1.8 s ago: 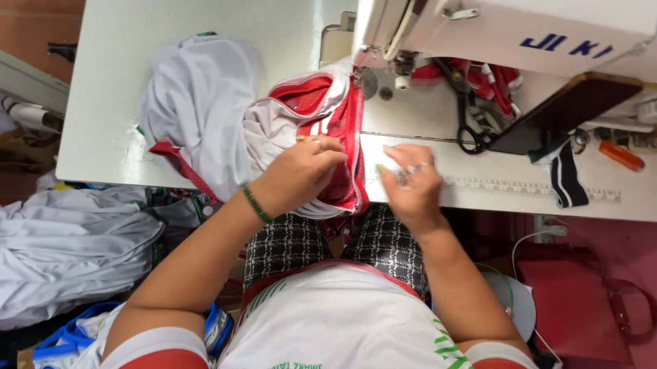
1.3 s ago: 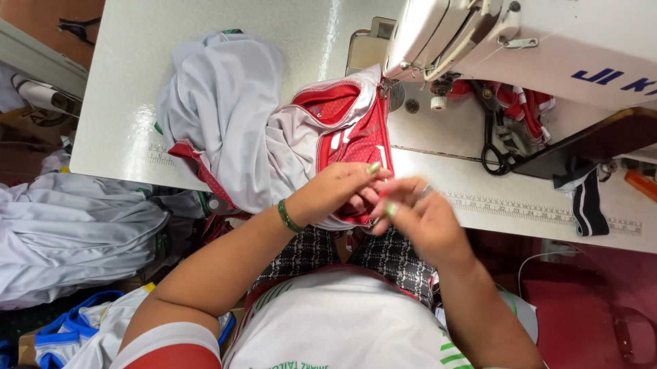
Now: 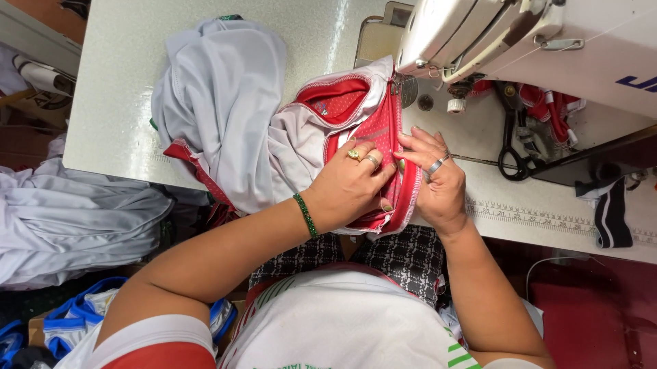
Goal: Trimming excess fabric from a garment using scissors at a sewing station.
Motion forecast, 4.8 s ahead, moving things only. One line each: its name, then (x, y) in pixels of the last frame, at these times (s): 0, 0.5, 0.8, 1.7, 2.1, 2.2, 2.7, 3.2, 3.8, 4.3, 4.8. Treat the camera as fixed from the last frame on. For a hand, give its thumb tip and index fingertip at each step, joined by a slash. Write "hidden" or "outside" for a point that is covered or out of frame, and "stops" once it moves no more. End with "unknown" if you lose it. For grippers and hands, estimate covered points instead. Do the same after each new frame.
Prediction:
white jersey with red trim: (277, 131) (280, 106) (277, 102) (278, 111) (282, 109) (281, 108) (282, 94) (280, 88) (275, 71) (274, 59) (274, 70)
left hand: (391, 206)/(392, 167) (387, 141)/(388, 109) (380, 148)/(388, 107) (382, 179)/(389, 140) (390, 181)/(396, 142) (392, 180)/(393, 144) (381, 149)/(386, 125) (375, 151)/(387, 119) (375, 127)/(392, 93) (374, 115)/(393, 80) (384, 139)/(390, 87)
right hand: (397, 164)/(395, 156) (396, 171)/(384, 165) (400, 173)/(383, 165) (421, 128)/(414, 125) (402, 138)/(401, 134) (396, 142)/(395, 138) (387, 160)/(392, 151) (386, 162)/(391, 150) (399, 143)/(394, 126) (395, 136)/(393, 115) (397, 123)/(393, 103)

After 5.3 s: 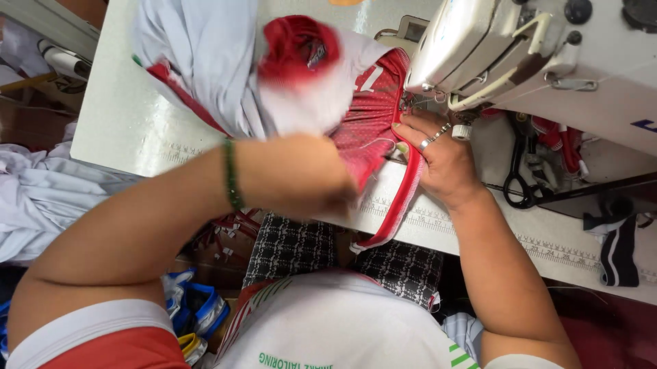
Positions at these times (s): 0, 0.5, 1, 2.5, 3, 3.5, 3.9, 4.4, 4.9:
white jersey with red trim: (277, 92) (263, 87) (268, 85) (264, 80) (261, 77) (256, 72) (259, 74) (261, 61) (255, 70)
black smartphone: (606, 195) (606, 195) (606, 195) (606, 195) (606, 195) (606, 195) outside outside outside
left hand: (335, 200)/(329, 199) (379, 142)/(389, 99) (381, 147)/(398, 85) (397, 123)/(397, 81) (391, 132)/(397, 89) (385, 140)/(393, 97) (384, 138)/(392, 96) (387, 137)/(397, 92) (386, 141)/(395, 97)
right hand: (396, 145)/(393, 128) (391, 149)/(391, 133) (421, 138)/(421, 133) outside unknown

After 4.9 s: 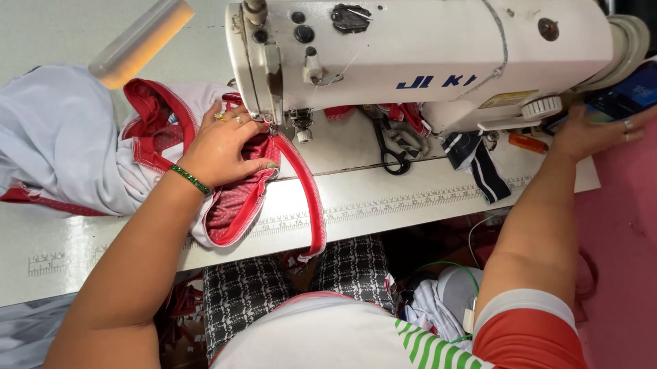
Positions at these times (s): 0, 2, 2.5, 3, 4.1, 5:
white jersey with red trim: (123, 154) (140, 159) (130, 147) (101, 153) (107, 179) (139, 227)
black-handled tailor scissors: (386, 138) (386, 138) (386, 138) (386, 138) (295, 249) (285, 262)
black smartphone: (616, 100) hidden hidden (548, 137) hidden hidden
left hand: (273, 166)/(266, 128) (295, 163)/(261, 119) (292, 158)/(255, 114) (228, 124)/(185, 84) (218, 177)/(218, 175) (132, 220)/(119, 206)

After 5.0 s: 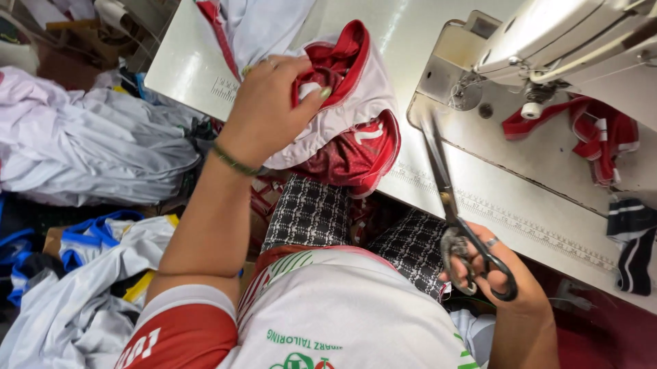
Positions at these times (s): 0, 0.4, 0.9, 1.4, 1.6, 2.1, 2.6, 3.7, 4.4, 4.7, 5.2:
white jersey with red trim: (318, 103) (374, 114) (373, 105) (369, 108) (366, 108) (362, 107) (364, 106) (349, 108) (390, 108) (324, 41) (274, 43)
black-handled tailor scissors: (452, 210) (450, 249) (473, 235) (450, 229) (440, 220) (418, 214) (416, 220) (327, 207) (551, 185) (562, 151) (560, 145)
left hand: (332, 92)/(323, 73) (412, 105)/(432, 71) (354, 191)/(371, 173) (342, 186)/(347, 183) (344, 189)/(352, 185) (341, 191)/(345, 194) (333, 210)/(340, 209) (274, 151)/(275, 153) (387, 75)/(386, 50) (276, 7)/(275, 3) (305, 100)/(300, 101)
right hand: (495, 275)/(443, 226) (490, 299)/(446, 260) (534, 302)/(487, 245) (520, 273)/(470, 239) (498, 269)/(456, 229) (463, 257)/(430, 217) (464, 272)/(436, 231) (367, 259)/(339, 219) (535, 225)/(562, 197) (558, 193)/(571, 168) (556, 191)/(568, 169)

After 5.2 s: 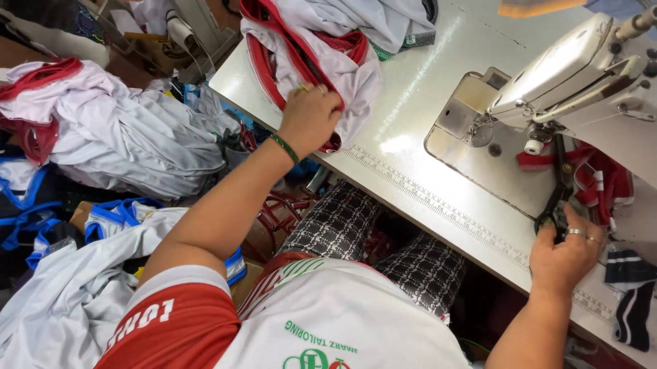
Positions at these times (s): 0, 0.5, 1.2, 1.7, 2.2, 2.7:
white jersey with red trim: (323, 62) (326, 70) (308, 80) (303, 79) (324, 86) (328, 91)
black-handled tailor scissors: (560, 184) (562, 183) (414, 184) (443, 204) (553, 198) (551, 179)
left hand: (341, 111)/(336, 113) (345, 99)/(347, 96) (340, 104)/(343, 107) (321, 111)/(326, 120) (358, 158)/(346, 134) (353, 157)/(347, 131)
right hand: (556, 226)/(568, 206) (551, 230)/(579, 195) (419, 245)/(439, 204) (451, 263)/(466, 224) (549, 237)/(567, 221) (554, 226)/(554, 208)

